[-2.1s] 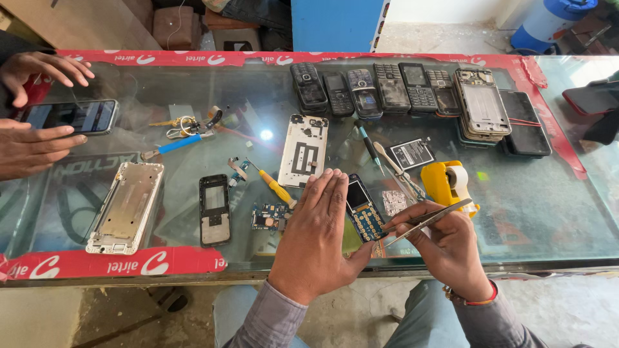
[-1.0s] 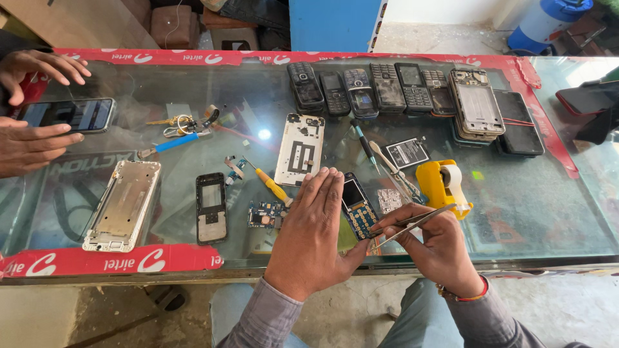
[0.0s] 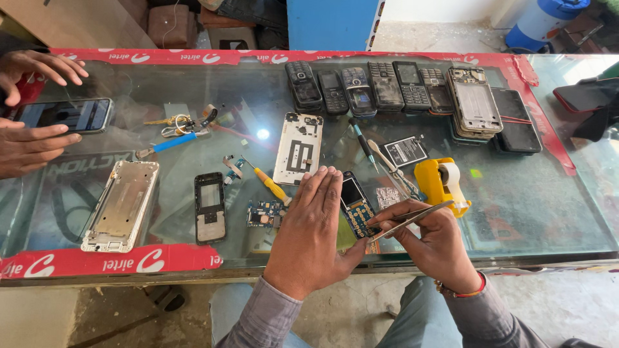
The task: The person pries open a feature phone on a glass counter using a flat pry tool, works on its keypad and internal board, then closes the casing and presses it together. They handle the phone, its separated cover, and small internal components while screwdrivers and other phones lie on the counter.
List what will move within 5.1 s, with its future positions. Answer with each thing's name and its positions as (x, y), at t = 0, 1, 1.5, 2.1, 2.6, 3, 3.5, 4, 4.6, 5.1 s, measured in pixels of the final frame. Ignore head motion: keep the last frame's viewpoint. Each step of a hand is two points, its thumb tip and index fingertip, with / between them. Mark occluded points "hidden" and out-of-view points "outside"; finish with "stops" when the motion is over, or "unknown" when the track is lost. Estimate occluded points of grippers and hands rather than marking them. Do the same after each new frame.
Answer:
metal tweezers: (410, 221) (410, 214) (424, 218) (432, 226) (426, 226) (432, 219) (422, 208) (414, 210) stops
right hand: (388, 224)/(380, 220) (384, 220)/(378, 220) (401, 220)/(395, 210) (404, 224)/(397, 211) (398, 230)/(398, 209) (410, 218)/(405, 199) (400, 214)/(395, 209) (395, 215)/(389, 209) stops

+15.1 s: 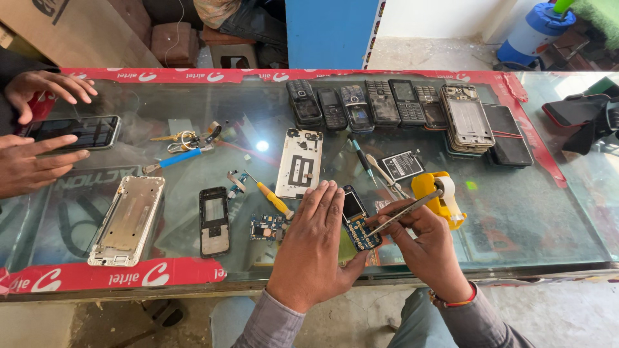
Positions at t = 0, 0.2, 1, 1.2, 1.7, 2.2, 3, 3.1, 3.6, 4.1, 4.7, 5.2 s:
metal tweezers: (405, 212) (406, 212) (405, 216) (418, 220) (431, 226) (444, 229) (347, 267) (330, 243) (306, 230) (304, 227) (303, 234) (303, 234)
silver keypad membrane: (384, 206) (384, 206) (384, 206) (384, 206) (384, 206) (384, 206) (384, 206) (384, 206) (384, 206) (389, 213) (363, 231) (359, 234)
left hand: (365, 252)/(335, 190) (366, 252)/(336, 189) (365, 253)/(339, 187) (366, 270)/(357, 238) (369, 271)/(365, 242) (363, 269)/(354, 248) (360, 283)/(342, 252) (337, 269)/(321, 243) (311, 246)/(298, 218) (313, 240)/(292, 215) (371, 265)/(358, 242) (354, 272)/(353, 240)
right hand: (386, 221)/(385, 211) (386, 219)/(384, 209) (385, 222)/(383, 215) (394, 221)/(395, 213) (409, 223)/(411, 216) (420, 219)/(423, 209) (387, 264)/(376, 244) (399, 230)/(389, 216) (390, 217)/(388, 206) (389, 216)/(389, 205) (373, 230)/(374, 224) (373, 234)/(371, 226)

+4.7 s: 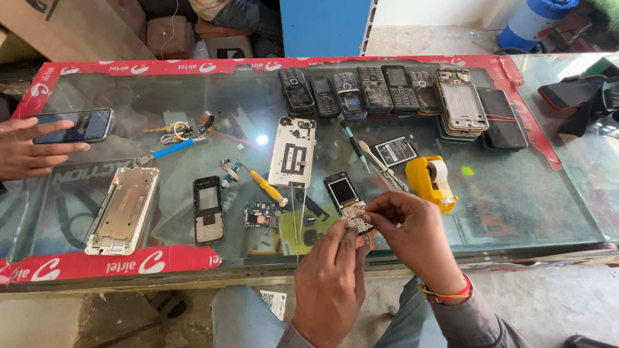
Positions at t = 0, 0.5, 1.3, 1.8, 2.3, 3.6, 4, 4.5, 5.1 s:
left hand: (365, 249)/(351, 228) (348, 258)/(346, 226) (344, 247)/(335, 214) (344, 247)/(335, 218) (346, 247)/(336, 219) (349, 252)/(339, 222) (253, 227)/(239, 215) (222, 216)/(182, 212) (215, 219)/(180, 215)
right hand: (367, 217)/(369, 211) (367, 221)/(365, 212) (362, 238)/(363, 204) (361, 238)/(370, 200) (358, 239)/(367, 201) (365, 235)/(374, 201) (376, 229)/(383, 201) stops

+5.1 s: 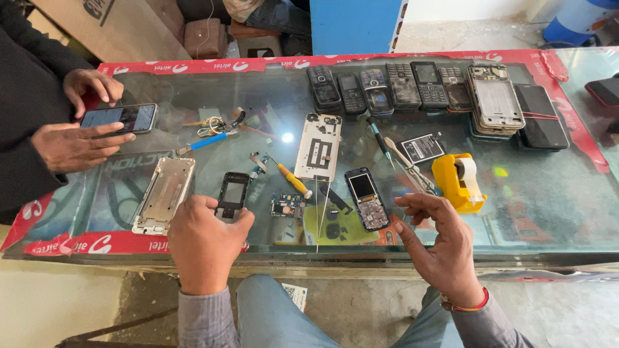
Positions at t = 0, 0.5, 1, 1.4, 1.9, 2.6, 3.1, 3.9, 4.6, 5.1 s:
feature phone body with circuit board: (367, 198) (367, 198) (367, 198) (367, 198) (359, 195) (386, 210) (387, 212) (387, 218) (388, 218) (370, 230)
black phone front cover: (232, 198) (364, 237) (399, 197) (359, 185) (358, 186) (384, 207) (386, 210) (385, 219) (386, 218) (368, 230)
left hand: (243, 209)/(212, 203) (370, 270)/(351, 248) (387, 250)/(370, 233) (354, 238)/(347, 224) (356, 236)/(348, 226) (374, 202)/(366, 176) (365, 203)/(364, 183) (369, 211)/(366, 201) (401, 224)/(367, 183) (384, 231)/(348, 188)
right hand: (396, 224)/(409, 197) (400, 244)/(390, 232) (395, 203)/(408, 192) (352, 195)/(372, 182) (348, 199)/(374, 190) (378, 227)/(391, 189) (413, 226)/(406, 211) (413, 235)/(411, 216) (413, 242)/(420, 226) (393, 258)/(397, 241)

